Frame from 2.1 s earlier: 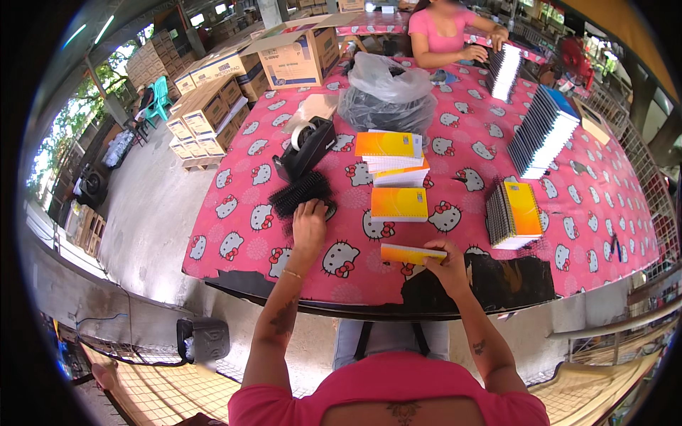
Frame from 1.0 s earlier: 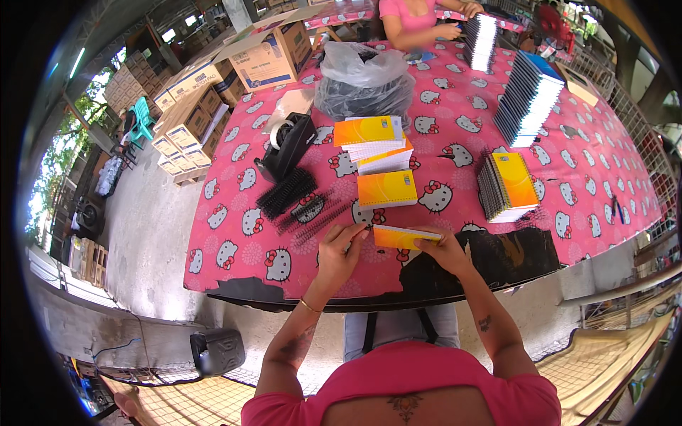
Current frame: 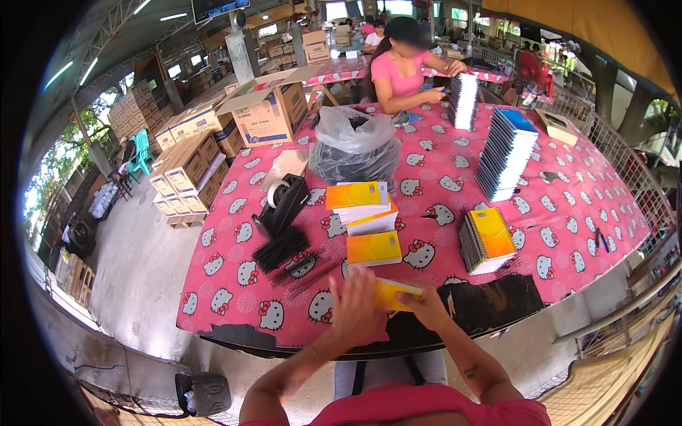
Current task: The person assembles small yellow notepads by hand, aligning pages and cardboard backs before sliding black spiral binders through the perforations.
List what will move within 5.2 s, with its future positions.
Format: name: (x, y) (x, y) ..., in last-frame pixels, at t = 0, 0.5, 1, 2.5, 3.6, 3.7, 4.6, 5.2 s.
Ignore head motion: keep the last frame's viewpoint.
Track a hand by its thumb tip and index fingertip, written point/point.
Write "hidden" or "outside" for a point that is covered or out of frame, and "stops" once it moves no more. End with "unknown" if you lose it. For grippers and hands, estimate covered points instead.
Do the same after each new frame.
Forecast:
small yellow notepad: (390, 294) (396, 297) (390, 290) (397, 299) (492, 231) stops
small yellow notepad: (374, 247) (374, 247) (374, 247) (374, 247) (375, 245) (376, 246) (402, 293) (399, 296)
black spiral binder coil: (368, 277) (385, 280) (388, 279) (392, 292) (480, 233) stops
black spiral binder coil: hidden hidden hidden hidden hidden hidden (314, 265) (346, 285)
left hand: (387, 305)/(368, 273) (395, 309)/(375, 273) (403, 324)/(386, 287) (399, 297)/(399, 287) (369, 265)/(372, 254) (368, 265)/(371, 254) (330, 270)/(328, 260) (362, 291)/(363, 281)
right hand: (397, 295)/(392, 285) (401, 297)/(395, 284) (399, 294)/(392, 283) (413, 297)/(415, 293) (487, 264)/(492, 233) (486, 264)/(490, 232) (410, 296)/(416, 283) (407, 300)/(405, 292)

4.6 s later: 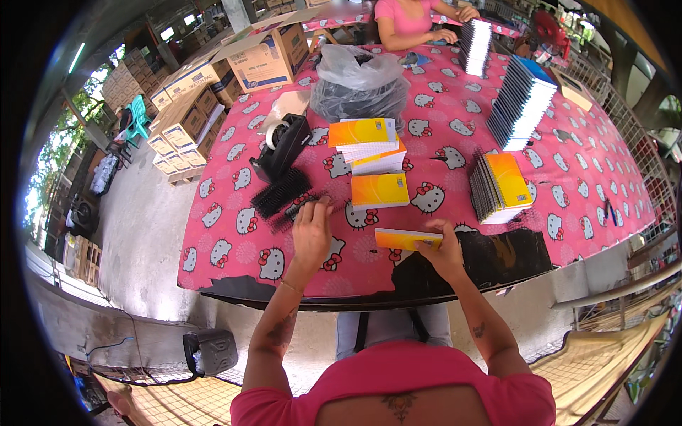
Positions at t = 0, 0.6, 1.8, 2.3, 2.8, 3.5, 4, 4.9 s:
small yellow notepad: (408, 240) (405, 242) (412, 247) (413, 249) (395, 248) (396, 237) (403, 235) (404, 237)
black spiral binder coil: (314, 209) (348, 229) (389, 222) (396, 232) (386, 241) (394, 228) (399, 231) (403, 233)
left hand: (331, 213)/(330, 202) (366, 236)/(367, 225) (410, 236)/(387, 193) (411, 245)/(392, 204) (399, 251)/(395, 225) (425, 266)/(410, 219) (414, 241)/(410, 221) (420, 243)/(416, 231)
right hand: (416, 243)/(423, 229) (413, 247)/(412, 238) (417, 245)/(412, 232) (416, 251)/(410, 236) (403, 255)/(397, 244) (405, 248)/(399, 239) (406, 245)/(403, 238) (432, 240)/(431, 235)

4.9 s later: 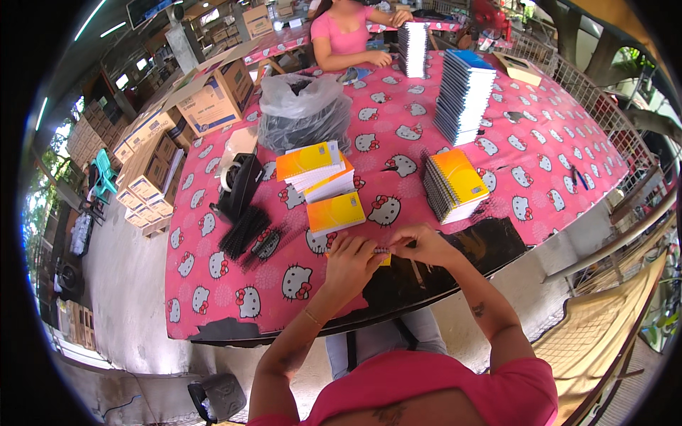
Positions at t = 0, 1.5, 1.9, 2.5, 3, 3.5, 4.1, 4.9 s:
small yellow notepad: (364, 255) (460, 165) (454, 163) (460, 169) stops
small yellow notepad: (336, 211) (336, 211) (336, 211) (336, 211) (330, 214) (364, 252) (357, 254) (362, 261)
black spiral binder coil: (363, 250) (446, 169) (440, 169) (443, 172) stops
black spiral binder coil: hidden hidden hidden hidden hidden (279, 235) (304, 261) (311, 255)
left hand: (382, 256)/(376, 245) (454, 147)/(443, 143) (436, 140)/(425, 130) (452, 164)/(429, 170) (340, 232)/(340, 219) (301, 235)/(296, 230) (319, 257)/(318, 250) (335, 262)/(334, 245)
right hand: (394, 251)/(393, 245) (453, 180)/(460, 168) (445, 176)/(451, 169) (468, 167)/(458, 159) (492, 173)/(482, 156) (381, 249)/(379, 229) (369, 256)/(362, 246) (374, 260)/(367, 252)

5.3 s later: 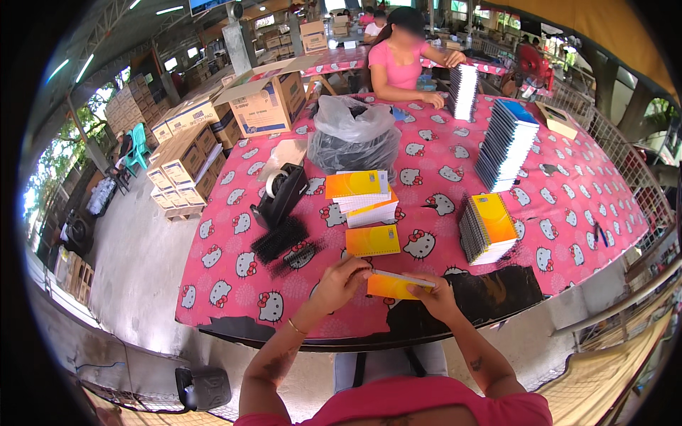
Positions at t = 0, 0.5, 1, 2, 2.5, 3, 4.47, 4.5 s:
small yellow notepad: (400, 285) (398, 285) (402, 282) (392, 282) (384, 286) (392, 283) (495, 215) (495, 216)
black spiral binder coil: (350, 269) (357, 267) (378, 258) (384, 272) (377, 279) (385, 279) (479, 217) (478, 218)
left hand: (365, 278)/(369, 268) (376, 280)/(374, 252) (392, 302)/(376, 267) (406, 297)/(389, 258) (411, 305)/(394, 267) (399, 283)/(397, 262) (474, 227)/(486, 223) (474, 228)/(486, 224)
right hand: (409, 287)/(404, 277) (408, 287)/(401, 277) (405, 282)/(402, 267) (395, 288)/(389, 277) (393, 294)/(388, 286) (392, 293)/(390, 282) (502, 244)/(512, 224) (502, 244)/(513, 223)

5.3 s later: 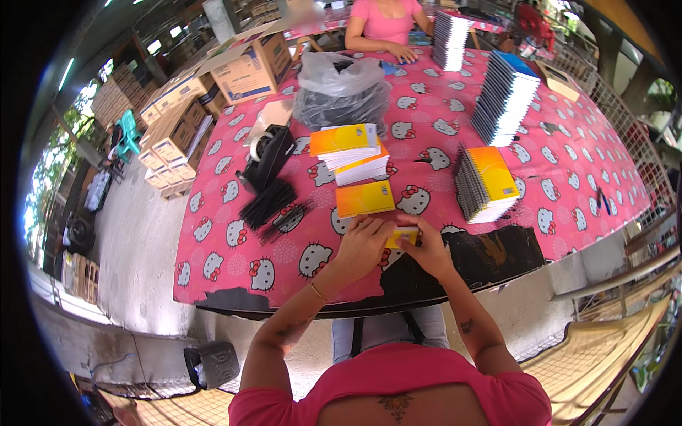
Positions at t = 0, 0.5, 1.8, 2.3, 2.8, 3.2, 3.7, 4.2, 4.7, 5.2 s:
small yellow notepad: (390, 236) (388, 238) (388, 239) (388, 242) (381, 242) (379, 243) (379, 242) (375, 249) stops
black spiral binder coil: hidden (288, 213) (329, 236) (334, 232) (357, 223) (368, 226) (371, 228) (365, 244) (374, 240) (369, 247)
left hand: (386, 237)/(392, 220) (297, 210)/(295, 202) (348, 237)/(346, 228) (349, 239)/(351, 227) (373, 248)/(354, 217) (378, 259)/(355, 225) (386, 269)/(364, 231) (369, 254)/(370, 232) (404, 280)/(388, 238) (401, 274)/(391, 237)
right hand: (398, 242)/(400, 215) (396, 243)/(392, 231) (395, 242)/(390, 232) (395, 246)/(388, 236) (392, 243)/(385, 232) (387, 243)/(380, 230) (387, 244)/(381, 231) (383, 257)/(375, 247) (386, 256)/(380, 243) (384, 257)/(381, 246)

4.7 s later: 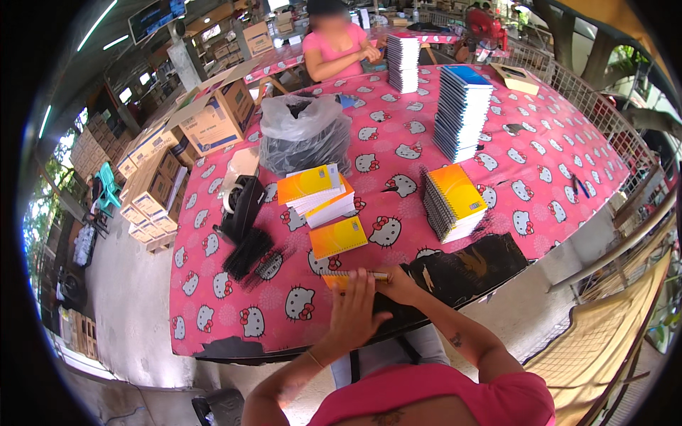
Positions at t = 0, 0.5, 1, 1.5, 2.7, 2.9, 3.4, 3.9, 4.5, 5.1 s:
small yellow notepad: (356, 280) (354, 285) (349, 280) (362, 284) (455, 186) (458, 188) stops
small yellow notepad: (338, 237) (338, 237) (338, 237) (338, 237) (335, 235) (337, 235) (374, 275) (367, 275) stops
black spiral binder coil: (353, 274) (349, 281) (344, 272) (357, 277) (441, 191) stops
black spiral binder coil: hidden hidden hidden hidden hidden hidden hidden (270, 260) (302, 278) (309, 280)
left hand: (388, 307)/(366, 270) (384, 302)/(368, 269) (380, 297)/(370, 270) (369, 281)/(365, 271) (335, 255)/(337, 246) (338, 256)/(341, 245) (363, 277)/(364, 257) (281, 254)/(277, 249) (317, 274)/(313, 264) (327, 275)/(323, 264)
right hand: (367, 287)/(360, 275) (366, 288)/(361, 278) (364, 286)/(360, 277) (385, 280)/(382, 273) (457, 189)/(467, 164) (445, 218)/(446, 192) (384, 282)/(381, 256) (376, 274)/(373, 266) (375, 275)/(368, 265) (373, 278)/(367, 270)

